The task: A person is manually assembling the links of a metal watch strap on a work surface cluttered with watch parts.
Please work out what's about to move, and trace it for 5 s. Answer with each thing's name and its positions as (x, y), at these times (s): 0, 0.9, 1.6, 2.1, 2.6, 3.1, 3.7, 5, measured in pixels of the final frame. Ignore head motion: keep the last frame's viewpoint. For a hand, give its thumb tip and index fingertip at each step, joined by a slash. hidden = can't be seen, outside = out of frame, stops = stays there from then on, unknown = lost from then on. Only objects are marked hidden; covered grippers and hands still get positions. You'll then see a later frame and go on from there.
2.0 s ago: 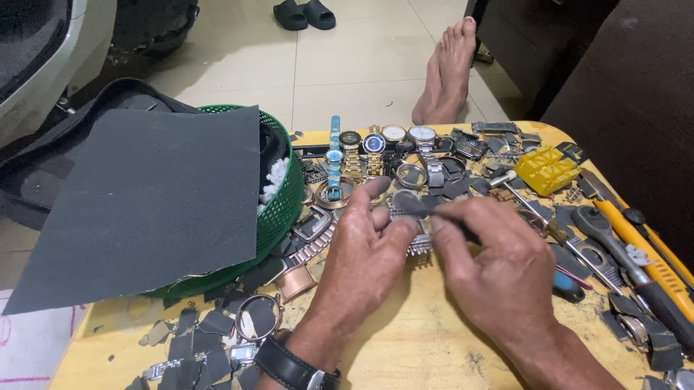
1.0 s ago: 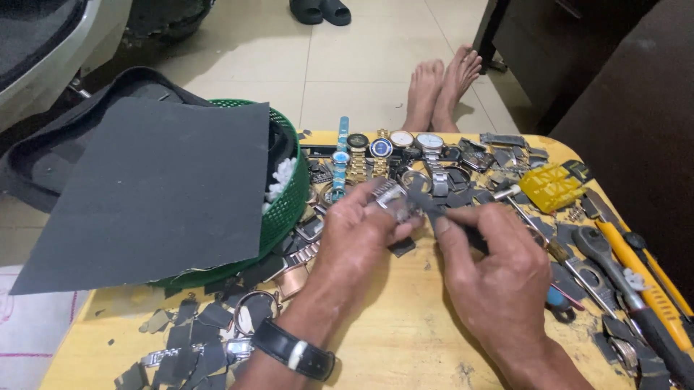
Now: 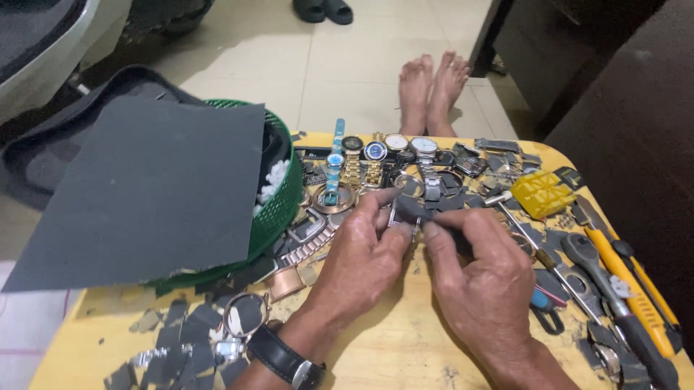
silver rectangular watch case with metal link strap: (403, 220) (409, 214) (405, 212) (402, 216) (397, 216) (395, 203) (404, 213) (401, 212)
dark sandpaper-tipped sanding stick: (425, 217) (431, 217) (418, 220) (432, 201) (413, 225) (421, 206) (412, 212) (416, 205)
left hand: (403, 233)/(405, 192) (402, 229)/(397, 193) (402, 226)/(408, 197) (389, 216)/(399, 212) (378, 202)/(390, 208) (390, 199)/(395, 221) (397, 229)/(404, 224) (393, 221)/(402, 203)
right hand: (434, 233)/(436, 230) (436, 218)/(443, 232) (423, 222)/(430, 234) (449, 201)/(455, 217) (426, 222)/(431, 237) (428, 213)/(434, 217) (421, 217)/(426, 224) (423, 211)/(431, 220)

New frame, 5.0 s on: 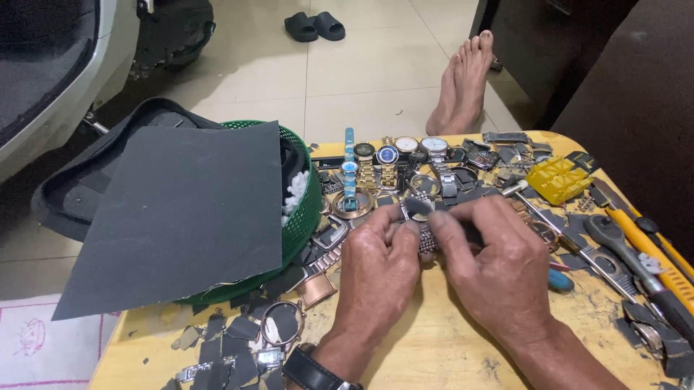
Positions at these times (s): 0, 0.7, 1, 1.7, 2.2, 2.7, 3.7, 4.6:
dark sandpaper-tipped sanding stick: (434, 214) (440, 217) (433, 226) (445, 218) (448, 207) (436, 214) (445, 213) (447, 213)
left hand: (412, 230)/(420, 213) (399, 221)/(385, 195) (405, 227)/(407, 196) (412, 224)/(424, 203) (422, 231)/(428, 211) (417, 229)/(419, 216) (420, 223)/(423, 236) (408, 223)/(410, 194)
right hand: (441, 220)/(449, 229) (448, 220)/(454, 226) (439, 233)/(448, 237) (447, 223)/(456, 230) (457, 208)/(466, 216) (443, 216)/(451, 223) (453, 214)/(461, 222) (452, 215)/(459, 228)

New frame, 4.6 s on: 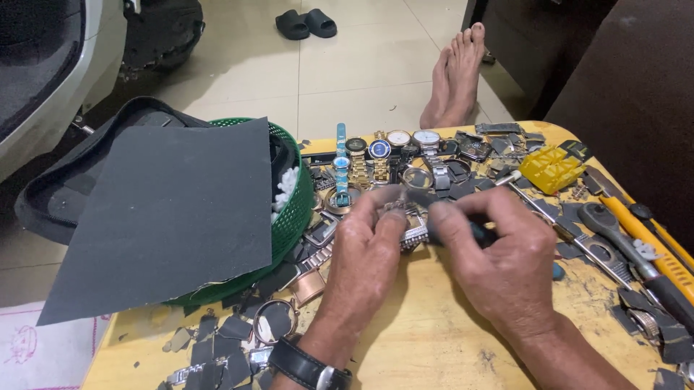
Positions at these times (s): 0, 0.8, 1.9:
dark sandpaper-tipped sanding stick: (438, 207) (421, 221) (434, 212)
left hand: (399, 218)/(402, 189) (399, 217)/(384, 176) (396, 221)/(384, 180)
right hand: (443, 209)/(450, 221) (426, 221)/(438, 228) (441, 210)/(446, 218)

